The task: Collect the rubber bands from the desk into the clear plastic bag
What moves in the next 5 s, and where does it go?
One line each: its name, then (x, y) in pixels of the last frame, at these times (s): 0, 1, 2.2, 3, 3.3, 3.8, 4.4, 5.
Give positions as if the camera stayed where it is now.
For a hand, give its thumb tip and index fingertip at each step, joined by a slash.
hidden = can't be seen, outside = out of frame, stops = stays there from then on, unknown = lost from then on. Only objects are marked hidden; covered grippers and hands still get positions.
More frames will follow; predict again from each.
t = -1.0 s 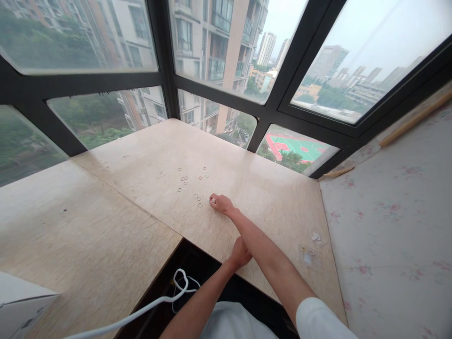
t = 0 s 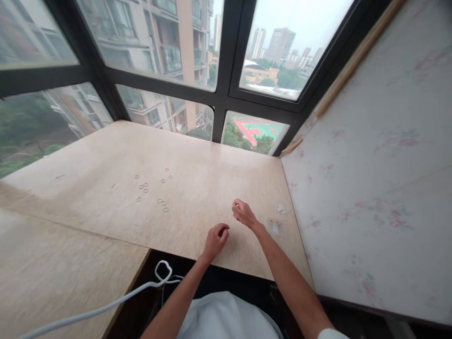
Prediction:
pale rubber band: (234, 206) (287, 230) hidden hidden hidden hidden hidden hidden
dark rubber band: (166, 209) (166, 209) (166, 212) (220, 208) (272, 222) (282, 224) hidden hidden
left hand: (225, 230)/(230, 230) (228, 229)/(230, 229) (167, 212)/(167, 216) (222, 205)/(219, 207) (274, 223)/(271, 221) (284, 225)/(284, 226) (253, 218)/(253, 219) (210, 231)/(214, 231)
right hand: (233, 207)/(233, 211) (288, 225)/(283, 227) (258, 243)/(259, 249) (260, 241)/(260, 252) (261, 241)/(260, 251) (262, 241)/(260, 250) (263, 239)/(261, 250) (188, 207)/(187, 204)

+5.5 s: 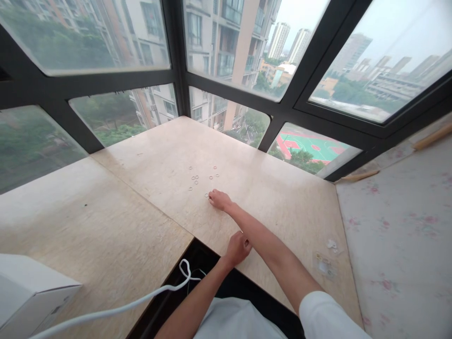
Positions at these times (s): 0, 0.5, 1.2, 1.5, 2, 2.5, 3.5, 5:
dark rubber band: (209, 196) (220, 202) (302, 244) (342, 274) hidden hidden hidden hidden
dark rubber band: (206, 194) (206, 194) (206, 194) (206, 194) (206, 194) (206, 194) (206, 196) (337, 265)
left hand: (247, 242)/(248, 246) (250, 240)/(254, 240) (252, 237)/(255, 238) (254, 237)/(255, 237) (254, 235)/(255, 235) (206, 202)/(205, 196) (207, 198)/(206, 200) (339, 266)/(341, 267)
right hand: (209, 200)/(209, 199) (218, 206)/(220, 205) (305, 243)/(305, 242) (348, 274)/(345, 272) (326, 276)/(320, 273) (305, 278)/(301, 275) stops

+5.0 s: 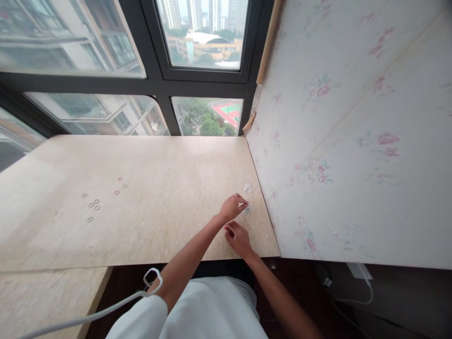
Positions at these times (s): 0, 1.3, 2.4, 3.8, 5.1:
green rubber band: (125, 186) (125, 186) (127, 188) (245, 208) hidden
left hand: (247, 205)/(249, 205) (171, 225)/(165, 242) (167, 222)/(170, 234) (172, 221)/(165, 234) (86, 223)/(90, 224)
right hand: (228, 230)/(224, 231) (152, 195)/(149, 194) (129, 195)/(129, 190) (250, 206)/(247, 206) (228, 228)/(230, 232)

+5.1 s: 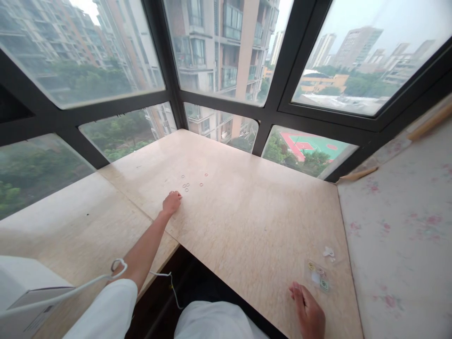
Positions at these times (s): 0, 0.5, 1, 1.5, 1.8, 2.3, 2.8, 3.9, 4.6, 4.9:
dark rubber band: (179, 196) (214, 197) (319, 261) (332, 273) hidden hidden hidden hidden hidden hidden
dark rubber band: (182, 176) (182, 176) (182, 176) (182, 176) (182, 176) (182, 176) (182, 176) (188, 177) (236, 197) (288, 239)
left hand: (180, 196)/(181, 198) (212, 197)/(214, 198) (312, 259)/(320, 262) (331, 279)/(336, 273) (327, 270)/(331, 264) (254, 232)/(254, 231) (220, 231)/(224, 228) (219, 233)/(224, 232) (222, 230)/(225, 229) (224, 228)/(226, 228)
right hand: (296, 288)/(290, 291) (294, 285)/(290, 293) (299, 283)/(292, 291) (301, 283)/(293, 288) (301, 283)/(294, 292) (291, 272)/(285, 283) (212, 194)/(211, 195) (186, 182)/(187, 178) (237, 193)/(238, 196) (291, 237)/(290, 237)

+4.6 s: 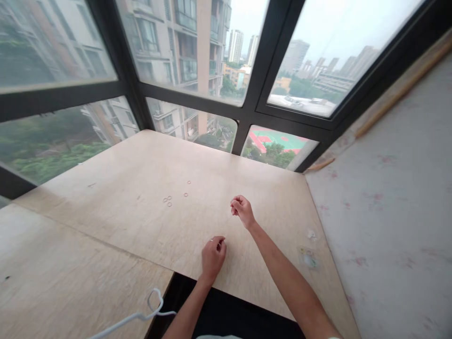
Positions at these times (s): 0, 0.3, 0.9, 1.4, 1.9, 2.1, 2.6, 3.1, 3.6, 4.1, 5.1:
dark rubber band: (232, 204) (287, 235) (332, 266) hidden hidden hidden hidden hidden hidden hidden hidden
dark rubber band: (169, 204) (169, 204) (169, 204) (169, 204) (169, 204) (169, 204) (171, 207) (190, 202) (267, 223) (311, 255) hidden
left hand: (222, 242)/(225, 240) (225, 240)/(225, 238) (226, 239)/(224, 236) (224, 239)/(224, 237) (177, 216)/(174, 210) (171, 210)/(168, 204) (172, 209)/(173, 210) (188, 199)/(187, 202) (270, 223)/(265, 219) (313, 260)/(313, 253) (291, 253)/(293, 254)
right hand: (233, 200)/(234, 203) (290, 233)/(288, 233) (338, 267)/(332, 263) (322, 285)/(317, 297) (322, 288)/(311, 292) (322, 289)/(313, 295) (318, 286)/(312, 294) (319, 286)/(311, 293) (319, 283)/(311, 292) stops

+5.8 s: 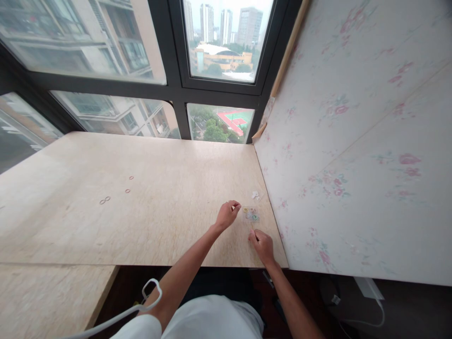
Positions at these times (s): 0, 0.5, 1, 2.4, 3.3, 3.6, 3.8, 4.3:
red rubber band: (128, 191) (128, 191) (128, 191) (216, 202) hidden hidden hidden hidden
left hand: (239, 205)/(241, 207) (195, 218)/(199, 213) (177, 234)/(187, 228) (174, 230)/(185, 223) (170, 226)/(179, 219) (136, 198)/(141, 190) (125, 183)/(127, 177) (133, 180)/(135, 176)
right hand: (252, 231)/(251, 242) (232, 230)/(229, 238) (138, 201)/(135, 195) (211, 201)/(215, 204) (235, 231)/(233, 228) (233, 234)/(232, 231) stops

